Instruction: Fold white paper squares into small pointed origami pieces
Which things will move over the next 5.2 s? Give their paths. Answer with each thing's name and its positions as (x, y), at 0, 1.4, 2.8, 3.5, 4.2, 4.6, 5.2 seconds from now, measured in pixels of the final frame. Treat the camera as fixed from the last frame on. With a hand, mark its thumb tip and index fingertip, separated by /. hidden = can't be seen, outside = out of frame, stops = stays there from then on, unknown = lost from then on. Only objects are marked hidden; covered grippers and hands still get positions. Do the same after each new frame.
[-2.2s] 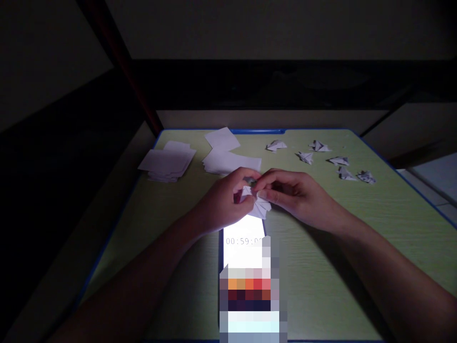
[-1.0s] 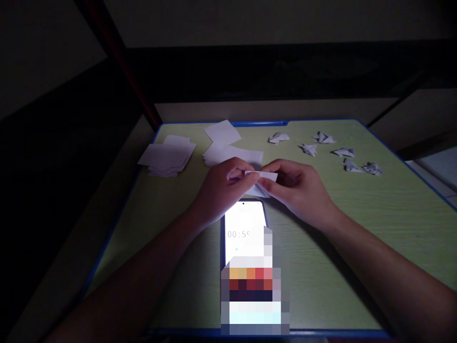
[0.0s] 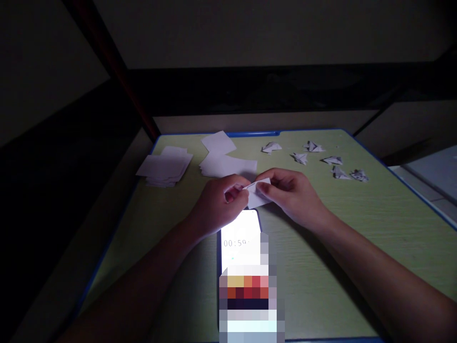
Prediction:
left hand: (248, 194)/(252, 193) (246, 185)/(245, 188) (249, 188)/(249, 192) (244, 182)/(246, 186) (246, 186)/(241, 193) (250, 188)/(245, 192) (249, 187)/(241, 195)
right hand: (256, 188)/(254, 189) (253, 184)/(255, 186) (249, 191)/(250, 186) (249, 190)/(254, 196) (250, 189)/(258, 198) (250, 189)/(262, 199) (256, 182)/(260, 195)

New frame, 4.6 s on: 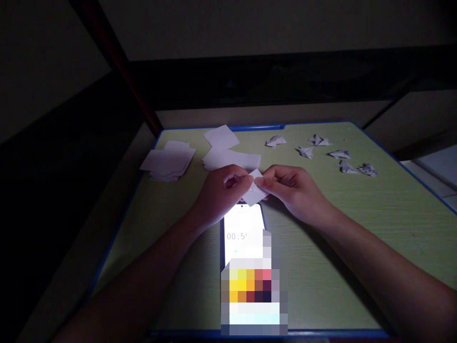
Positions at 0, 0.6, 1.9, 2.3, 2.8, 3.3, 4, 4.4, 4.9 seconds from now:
partly folded white paper square: (254, 188) (254, 185) (256, 193) (256, 189) (256, 189) (249, 171) (243, 180) (245, 187) (249, 173)
left hand: (253, 181)/(248, 185) (252, 179)/(244, 187) (250, 181)/(245, 191) (252, 179)/(248, 188) (249, 181)/(247, 188) (244, 178)/(249, 174) (232, 181)/(230, 175) (236, 183)/(234, 178) (240, 171)/(238, 171)
right hand: (254, 181)/(265, 192) (259, 175)/(264, 188) (256, 184)/(267, 197) (259, 178)/(270, 196) (258, 176)/(260, 186) (270, 159)/(264, 164) (261, 176)/(256, 175) (263, 180)/(257, 179) (256, 175)/(259, 172)

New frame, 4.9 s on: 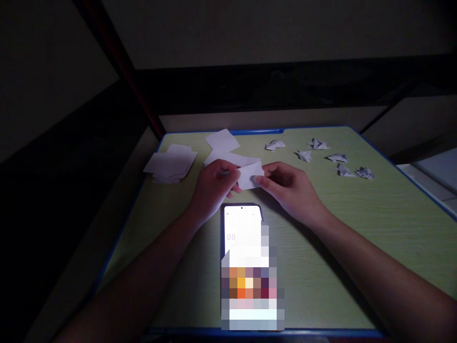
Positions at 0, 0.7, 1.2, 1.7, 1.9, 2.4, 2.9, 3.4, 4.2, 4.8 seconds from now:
right hand: (256, 178)/(259, 176) (266, 242)/(268, 202) (258, 269)/(255, 221) (257, 270)/(256, 220) (260, 265)/(257, 220) (262, 269)/(256, 222) (261, 270)/(256, 221) stops

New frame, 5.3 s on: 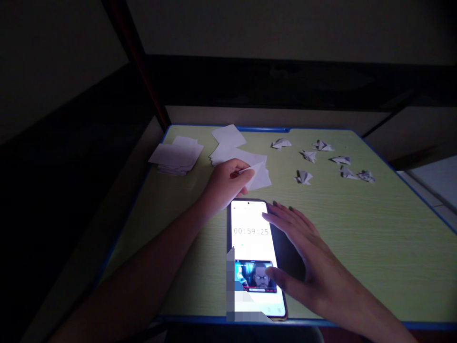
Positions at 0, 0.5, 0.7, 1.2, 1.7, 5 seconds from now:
partly folded white paper square: (258, 175) (258, 176) (257, 176) (258, 177) (259, 177) (251, 165)
left hand: (252, 173)/(251, 175) (253, 173)/(251, 175) (253, 174)/(251, 175) (253, 174)/(252, 175) (253, 174)/(251, 176) (250, 164)/(244, 169)
right hand: (268, 263)/(265, 217) (269, 262)/(265, 218) (269, 263)/(265, 219) (269, 261)/(264, 218) (269, 264)/(264, 217) (290, 224)/(278, 226)

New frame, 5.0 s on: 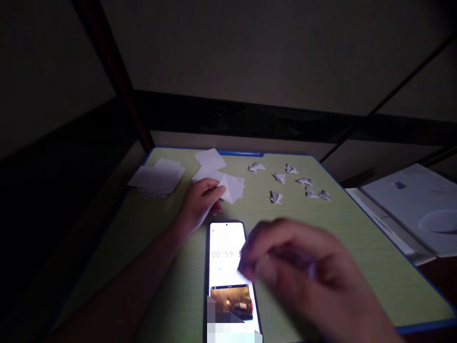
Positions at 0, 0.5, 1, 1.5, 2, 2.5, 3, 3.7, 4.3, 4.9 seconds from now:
partly folded white paper square: (229, 189) (231, 188) (233, 187) (230, 191) (235, 194) (233, 195) (231, 199) (229, 200) (231, 203) (232, 205)
left hand: (228, 187)/(223, 192) (229, 190)/(223, 195) (219, 176)/(222, 205) (229, 195)/(228, 201) (234, 199)/(233, 205) (234, 202)/(236, 204) (229, 193)/(230, 200) (228, 194)/(230, 201) (229, 194)/(229, 197) (232, 195)/(235, 199)
right hand: (250, 249)/(241, 251) (239, 191)/(243, 192) (249, 193)/(245, 194) (243, 190)/(242, 185) (237, 194)/(243, 203) (239, 194)/(238, 192) (243, 191)/(238, 187) (240, 200)/(235, 197) (241, 200)/(235, 198) (238, 200)/(234, 201)

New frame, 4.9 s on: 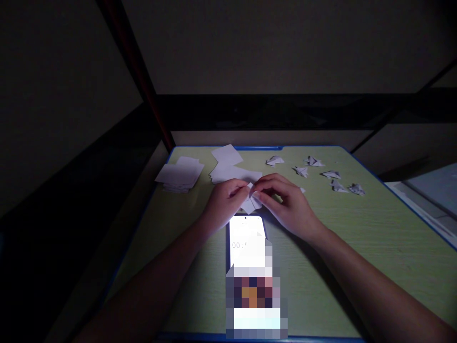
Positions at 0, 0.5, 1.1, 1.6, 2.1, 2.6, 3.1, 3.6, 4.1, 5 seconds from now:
left hand: (251, 190)/(253, 194) (254, 191)/(256, 193) (253, 189)/(253, 191) (254, 188)/(254, 190) (252, 188)/(254, 193) (253, 188)/(256, 192) (251, 189)/(252, 195) (255, 194)/(251, 203) (260, 197)/(253, 205) (259, 196)/(252, 205)
right hand: (257, 194)/(253, 195) (255, 193)/(257, 189) (251, 199)/(252, 197) (252, 199)/(252, 201) (253, 197)/(255, 201) (256, 193)/(258, 200) (256, 194)/(263, 201) (257, 196)/(263, 204) (261, 188)/(261, 197) (257, 191)/(258, 196)

